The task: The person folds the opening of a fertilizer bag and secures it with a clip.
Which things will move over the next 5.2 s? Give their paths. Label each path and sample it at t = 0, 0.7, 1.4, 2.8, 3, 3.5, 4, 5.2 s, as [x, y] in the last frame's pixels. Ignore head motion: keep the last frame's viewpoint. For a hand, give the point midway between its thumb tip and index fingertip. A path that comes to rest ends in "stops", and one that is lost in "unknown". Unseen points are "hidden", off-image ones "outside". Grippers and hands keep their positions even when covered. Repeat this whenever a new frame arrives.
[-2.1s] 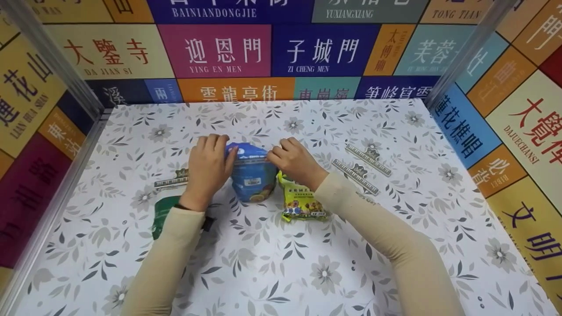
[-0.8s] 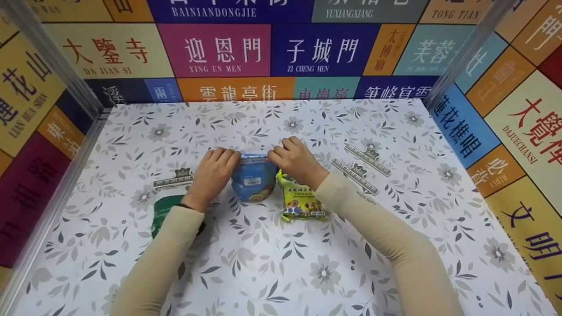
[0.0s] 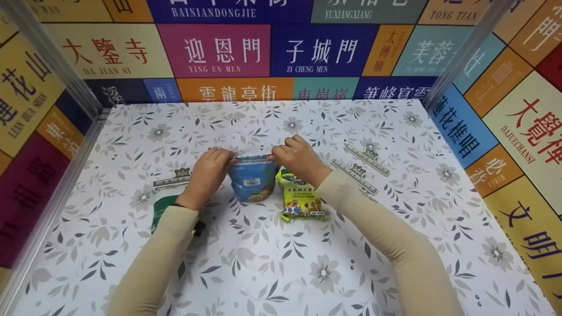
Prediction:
right hand: [277, 153] [278, 154] [278, 153] [319, 145] [331, 144] [355, 152] [360, 161] [359, 167]

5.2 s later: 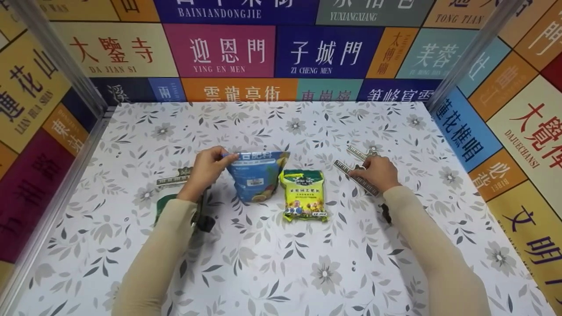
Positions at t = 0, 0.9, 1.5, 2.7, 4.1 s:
piano-key pattern clip: [357, 176] [351, 169] [340, 160] [301, 146] [262, 156]
right hand: [362, 169] [356, 159] [346, 152] [308, 140] [267, 147]

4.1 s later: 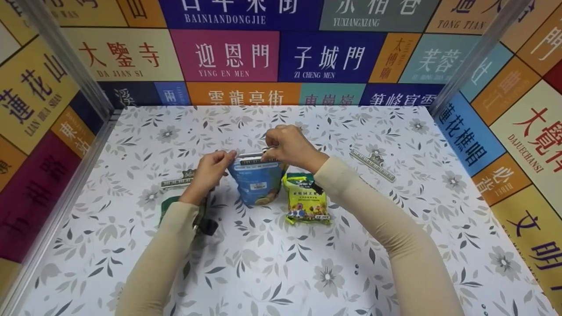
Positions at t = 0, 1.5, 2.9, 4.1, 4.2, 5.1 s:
piano-key pattern clip: [266, 158] [254, 160] stops
right hand: [270, 150] [255, 152] [259, 151] [286, 155] stops

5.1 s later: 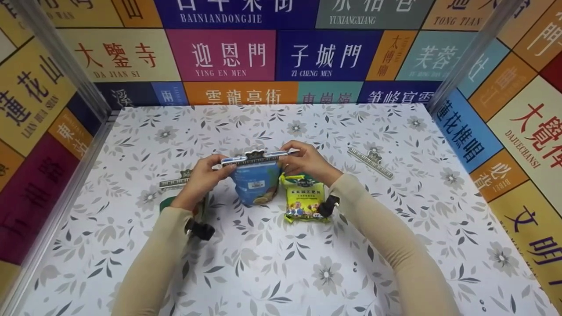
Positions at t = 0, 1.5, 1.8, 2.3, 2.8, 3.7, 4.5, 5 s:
blue fertilizer bag: [256, 183] [244, 202] [246, 202] [246, 202] [246, 202] [246, 207] stops
piano-key pattern clip: [255, 159] [246, 168] [246, 168] [244, 168] [244, 170] [245, 178] stops
left hand: [240, 162] [233, 170] [233, 170] [231, 168] [229, 170] [233, 176] stops
right hand: [285, 153] [276, 166] [276, 167] [274, 168] [275, 165] [275, 173] stops

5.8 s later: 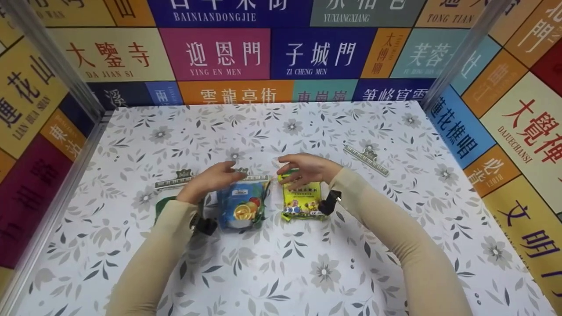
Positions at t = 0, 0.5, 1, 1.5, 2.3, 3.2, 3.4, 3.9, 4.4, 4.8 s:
left hand: [246, 163] [263, 157] [280, 160] [289, 165] [290, 166] [287, 163] [287, 166] [289, 168] [291, 166] [290, 162]
right hand: [285, 156] [300, 148] [320, 149] [327, 156] [325, 157] [322, 160] [321, 161] [323, 159] [326, 157] [327, 153]

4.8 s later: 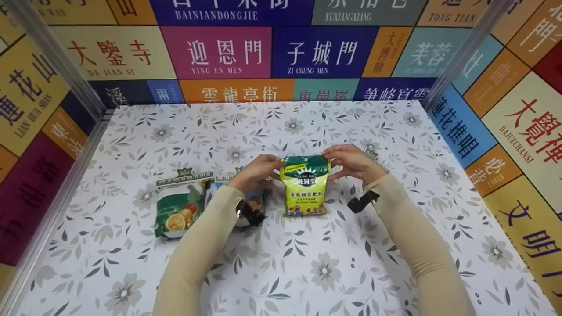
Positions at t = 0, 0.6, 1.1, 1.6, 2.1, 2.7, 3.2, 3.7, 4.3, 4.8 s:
yellow and green fertilizer bag: [306, 186] [305, 176] [305, 173] [305, 173] [304, 172] [303, 173] stops
right hand: [328, 152] [331, 146] [332, 147] [330, 145] [333, 141] [325, 152] [318, 164] stops

